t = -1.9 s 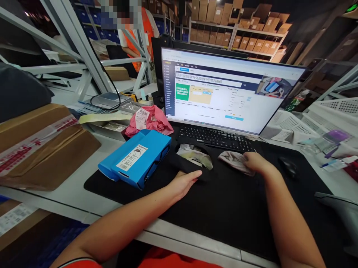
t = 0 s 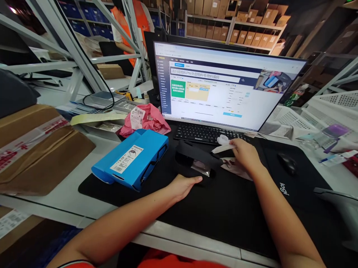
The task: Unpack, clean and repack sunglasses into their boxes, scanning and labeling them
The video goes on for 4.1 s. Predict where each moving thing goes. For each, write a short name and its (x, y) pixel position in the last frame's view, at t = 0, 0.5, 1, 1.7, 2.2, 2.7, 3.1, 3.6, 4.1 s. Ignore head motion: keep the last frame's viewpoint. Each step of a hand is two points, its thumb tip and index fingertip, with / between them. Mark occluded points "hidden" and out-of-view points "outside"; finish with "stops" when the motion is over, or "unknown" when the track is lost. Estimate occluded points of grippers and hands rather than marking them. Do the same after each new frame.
small printed tag card: (200, 168) (200, 168) (200, 168) (180, 171) (189, 167) (189, 170) (190, 174) (191, 181) (200, 171)
left hand: (205, 178)/(201, 163) (201, 170)/(195, 168) (205, 179)/(203, 170) (202, 181)/(196, 169) (202, 183)/(198, 169) (202, 180)/(200, 169) (207, 196)/(209, 193) (195, 167)/(197, 164) (197, 169)/(197, 165)
right hand: (234, 148)/(229, 146) (244, 145)/(240, 142) (227, 149)/(225, 150) (200, 176)/(189, 177) (198, 170)/(190, 161) (202, 163)/(195, 156) (198, 164)/(197, 162) (212, 177)/(213, 179) (211, 163)/(206, 155)

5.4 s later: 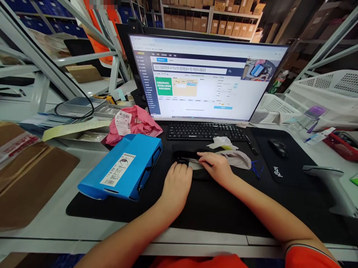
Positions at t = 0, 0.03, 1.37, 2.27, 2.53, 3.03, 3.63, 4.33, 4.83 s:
black glasses case: (187, 159) (188, 158) (191, 152) stops
grey drawstring pouch: (237, 159) (237, 159) (201, 170) (203, 168) (201, 165) (198, 172) (198, 173) (202, 194) (197, 201)
left hand: (184, 174)/(189, 173) (184, 174)/(190, 171) (199, 181)/(196, 168) (201, 184)/(194, 172) (199, 181)/(187, 173) (191, 176)/(184, 176) (200, 182)/(191, 164) (201, 194)/(197, 187) (209, 226)/(187, 204)
right hand: (202, 161)/(197, 164) (203, 160)/(198, 162) (221, 175)/(212, 160) (218, 175)/(218, 167) (218, 169)/(217, 158) unknown

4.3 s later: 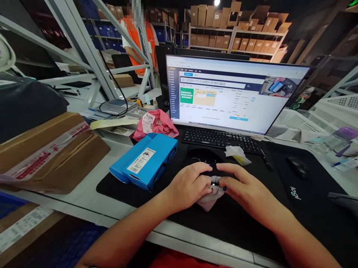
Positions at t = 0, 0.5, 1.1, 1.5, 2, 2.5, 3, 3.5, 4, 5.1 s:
grey drawstring pouch: (211, 194) (204, 197) (208, 183) (211, 176) (202, 174) (201, 178) (211, 172) (220, 176) (210, 183) (210, 183)
pink mirrored sunglasses: hidden hidden hidden (216, 171) (222, 170) (225, 174) (246, 172) (295, 156) (247, 166) (224, 178)
left hand: (211, 191)/(208, 185) (216, 219)/(198, 198) (213, 203)/(200, 162) (212, 188)/(205, 165) (205, 182)/(192, 167) (213, 187)/(197, 168) (209, 179)/(206, 168) (201, 186)/(203, 189) (218, 183)/(210, 152) (216, 193)/(215, 184)
right hand: (226, 185)/(220, 187) (216, 206)/(209, 193) (227, 177)/(230, 179) (221, 192)/(221, 193) (234, 187)/(231, 194) (228, 183)/(221, 180) (252, 174)/(246, 173) (322, 150)/(313, 146) (269, 163)/(263, 162) (236, 177)/(236, 178)

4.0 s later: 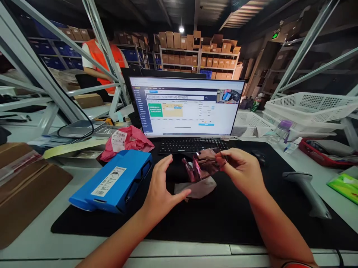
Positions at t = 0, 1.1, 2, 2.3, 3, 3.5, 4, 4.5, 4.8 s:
pink mirrored sunglasses: (204, 165) (188, 180) (172, 170) (166, 159) (174, 183) (155, 169) (154, 166) (161, 170) (168, 172)
white cleaning cloth: hidden hidden hidden hidden hidden (263, 130) (266, 129) (240, 185) (239, 186)
left hand: (186, 186)/(173, 159) (183, 196)/(180, 187) (165, 169)/(168, 170) (159, 166)/(165, 166) (172, 182)/(169, 169) (159, 167)/(155, 165) (157, 167)/(153, 165) (165, 174)/(160, 169) (168, 178)/(165, 174)
right hand: (218, 158)/(215, 158) (197, 176)/(197, 177) (182, 190)/(177, 187) (193, 178)/(193, 181) (201, 168)/(197, 167) (256, 127)/(258, 128) (259, 122)/(259, 123) (243, 188)/(242, 181) (237, 181)/(235, 180)

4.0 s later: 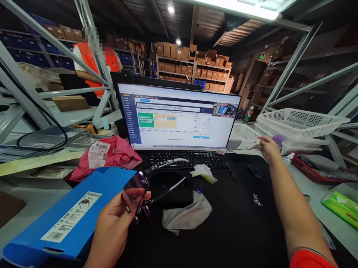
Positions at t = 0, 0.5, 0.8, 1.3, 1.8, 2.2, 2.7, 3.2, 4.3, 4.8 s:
pink mirrored sunglasses: (138, 194) (146, 202) (155, 205) (167, 215) (179, 185) (186, 191) (182, 189) (183, 189) (186, 193) (182, 186)
white cleaning cloth: (263, 145) (238, 209) (238, 211) (241, 204) (199, 232) (192, 216) (189, 212) (190, 209) (198, 208) (186, 205)
left hand: (142, 196)/(137, 191) (151, 208)/(146, 200) (156, 215)/(152, 207) (159, 225)/(162, 211) (163, 199)/(170, 179) (170, 205)/(178, 189) (172, 201)/(176, 186) (169, 198)/(174, 181) (171, 203)/(184, 187) (170, 199)/(178, 180)
right hand: (256, 137)/(256, 138) (242, 213)/(240, 204) (235, 204)/(233, 202) (251, 189)/(250, 191) (213, 213)/(200, 196) (180, 209)/(191, 206) (172, 212)/(181, 202) (176, 210)/(192, 226) (193, 201)/(200, 189) (180, 200)/(199, 208)

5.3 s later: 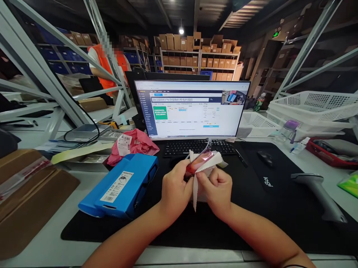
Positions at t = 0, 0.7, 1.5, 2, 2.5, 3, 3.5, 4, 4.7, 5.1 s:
pink mirrored sunglasses: (200, 162) (195, 176) (197, 189) (200, 186) (197, 182) (195, 179) (199, 180) (203, 181) (205, 173) (188, 157)
white cleaning cloth: (204, 170) (241, 148) (210, 193) (208, 193) (211, 179) (207, 171) (204, 177) (214, 174) (224, 152) (218, 157)
left hand: (191, 174)/(195, 165) (180, 175)/(191, 162) (189, 184)/(202, 177) (194, 188)/(202, 186) (186, 177)/(196, 172) (186, 172)/(194, 165) (191, 173)/(198, 171) (193, 177)/(199, 172) (191, 173)/(193, 165) (179, 164)/(179, 154)
right hand: (199, 172)/(219, 186) (238, 153)/(256, 158) (206, 201)/(232, 193) (203, 198)/(227, 199) (206, 189)/(230, 189) (205, 179)/(224, 176) (198, 183)/(210, 178) (209, 186)/(230, 181) (227, 154)/(235, 159) (240, 146)/(221, 144)

